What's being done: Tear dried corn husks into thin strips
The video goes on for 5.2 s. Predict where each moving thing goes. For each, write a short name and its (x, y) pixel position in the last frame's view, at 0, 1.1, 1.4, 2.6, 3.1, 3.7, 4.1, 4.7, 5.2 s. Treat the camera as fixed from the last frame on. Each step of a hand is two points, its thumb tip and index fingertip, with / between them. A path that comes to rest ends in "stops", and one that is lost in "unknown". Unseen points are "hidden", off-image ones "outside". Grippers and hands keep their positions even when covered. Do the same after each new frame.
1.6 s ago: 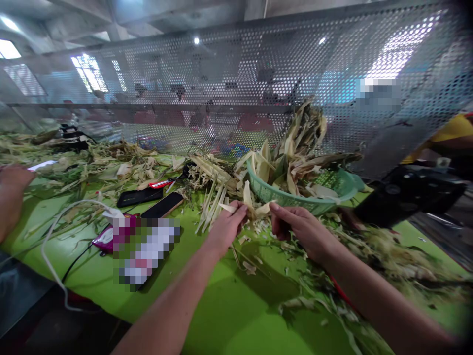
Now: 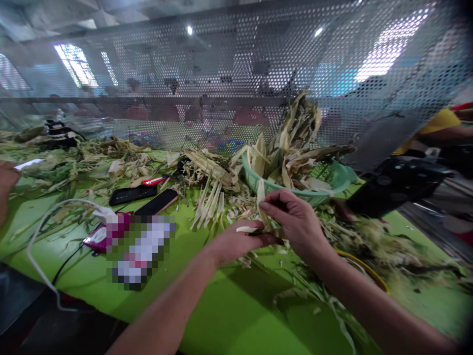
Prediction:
bunch of dried corn husk strips: (262, 219) (247, 205) (248, 200) (254, 208) (252, 208) (255, 214) (255, 214) (253, 206) (254, 204)
left hand: (280, 239)/(275, 242) (247, 202)/(247, 211) (250, 206)/(246, 202) (260, 213)/(254, 210) (253, 207)/(250, 211) (266, 222)/(265, 223) (261, 217)/(263, 221) (249, 203)/(259, 197) (249, 206)/(251, 215)
right hand: (261, 204)/(264, 205) (263, 200)/(262, 194) (260, 203)/(260, 203) (259, 204)/(260, 205) (258, 205)/(267, 216) (256, 207)/(263, 212) (260, 198)/(261, 198) (251, 212)/(254, 206) (257, 205)/(261, 205)

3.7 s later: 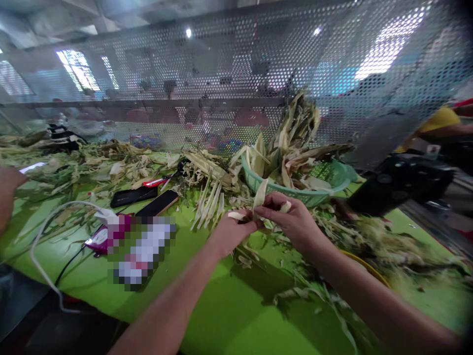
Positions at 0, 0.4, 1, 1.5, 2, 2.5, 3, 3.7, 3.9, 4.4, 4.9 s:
bunch of dried corn husk strips: (254, 214) (255, 214) (252, 206) (254, 204) (256, 204) (251, 206) (249, 205) (251, 203) (250, 205) (248, 206) (254, 213)
left hand: (265, 222)/(265, 223) (260, 217)/(263, 221) (248, 203)/(258, 197) (248, 206)/(250, 215) (250, 206)/(254, 216) (255, 213)/(256, 207) (253, 209)/(252, 211) (252, 207)/(250, 209) (252, 207)/(248, 209) (252, 210)/(257, 209) (267, 227)/(269, 227)
right hand: (255, 207)/(263, 212) (259, 198)/(260, 198) (250, 212)/(254, 206) (256, 204)/(260, 205) (261, 202)/(264, 205) (256, 209)/(254, 203) (253, 209)/(253, 210) (258, 205)/(257, 209) (256, 207)/(260, 214) (263, 201)/(258, 196) (255, 213)/(260, 216)

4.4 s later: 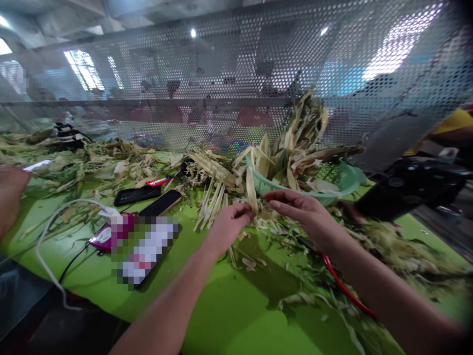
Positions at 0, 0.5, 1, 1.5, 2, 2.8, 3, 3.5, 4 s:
left hand: (257, 212)/(262, 211) (273, 230)/(274, 230) (251, 208)/(255, 206) (250, 206)/(247, 197) (255, 211)/(250, 203) (253, 206)/(248, 207) (257, 210)/(250, 206) (252, 208)/(245, 207) (249, 207)/(243, 206)
right hand: (269, 203)/(264, 198) (260, 215)/(265, 219) (270, 198)/(273, 183) (250, 218)/(252, 218) (256, 216)/(258, 216) (253, 217)/(258, 227) (250, 220)/(253, 229) (247, 226)/(250, 235) (246, 230)/(249, 237)

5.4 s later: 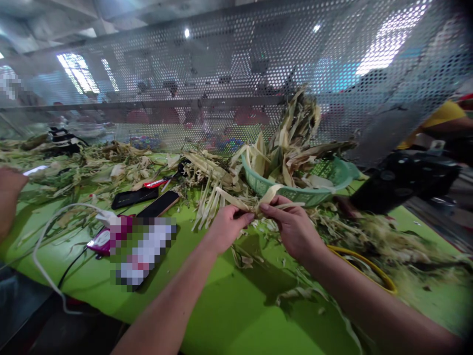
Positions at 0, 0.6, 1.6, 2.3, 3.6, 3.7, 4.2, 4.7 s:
bunch of dried corn husk strips: (256, 209) (251, 209) (247, 204) (247, 206) (249, 204) (251, 206) (255, 213) (245, 205)
left hand: (259, 214)/(259, 212) (260, 217)/(260, 218) (248, 204)/(250, 206) (250, 211)/(252, 209) (253, 211)/(253, 206) (256, 214)/(258, 209) (262, 221)/(262, 213) (245, 201)/(250, 204)
right hand: (262, 204)/(266, 207) (259, 205)/(257, 205) (256, 208)/(257, 204) (259, 207)/(257, 206) (266, 197)/(266, 194) (259, 203)/(260, 204) (256, 207)/(255, 207) (253, 209)/(254, 210)

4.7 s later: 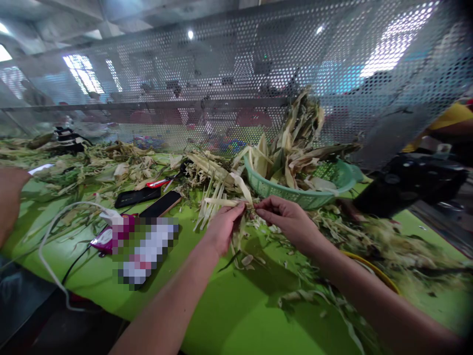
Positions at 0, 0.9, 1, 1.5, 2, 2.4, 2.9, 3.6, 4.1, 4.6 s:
bunch of dried corn husk strips: (248, 206) (254, 210) (254, 210) (250, 215) (245, 205) (252, 210) (253, 209) (254, 213) (252, 210) (256, 211)
left hand: (248, 202)/(252, 205) (259, 217)/(265, 216) (259, 217)/(265, 219) (268, 228)/(269, 228) (247, 200)/(253, 203) (254, 206)/(255, 211) (254, 205)/(257, 206) (252, 207)/(258, 208) (252, 206)/(258, 206) (261, 218)/(261, 218)
right hand: (255, 210)/(257, 211) (259, 208)/(262, 208) (258, 210)/(258, 207) (256, 214)/(253, 217) (255, 209)/(257, 206) (260, 216)/(262, 213) (266, 220)/(270, 217) (255, 228)/(257, 223) (267, 215)/(264, 213) (285, 208)/(298, 191)

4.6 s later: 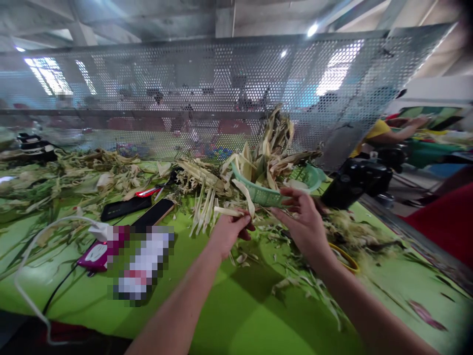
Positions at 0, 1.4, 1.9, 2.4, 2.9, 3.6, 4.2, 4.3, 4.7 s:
bunch of dried corn husk strips: (248, 212) (252, 215) (253, 218) (247, 220) (250, 227) (245, 216) (247, 219) stops
left hand: (253, 218)/(253, 218) (255, 220)/(259, 219) (255, 219)/(255, 220) (246, 222)/(251, 226) (249, 226)/(251, 232) (246, 216)/(246, 219) (251, 219)/(250, 220) stops
right hand: (272, 208)/(281, 193) (259, 217)/(255, 214) (257, 216)/(258, 214) (258, 214)/(253, 214) (258, 221)/(255, 224) (277, 194)/(273, 202) (257, 213)/(256, 211) (258, 213)/(258, 211) (260, 209)/(260, 207)

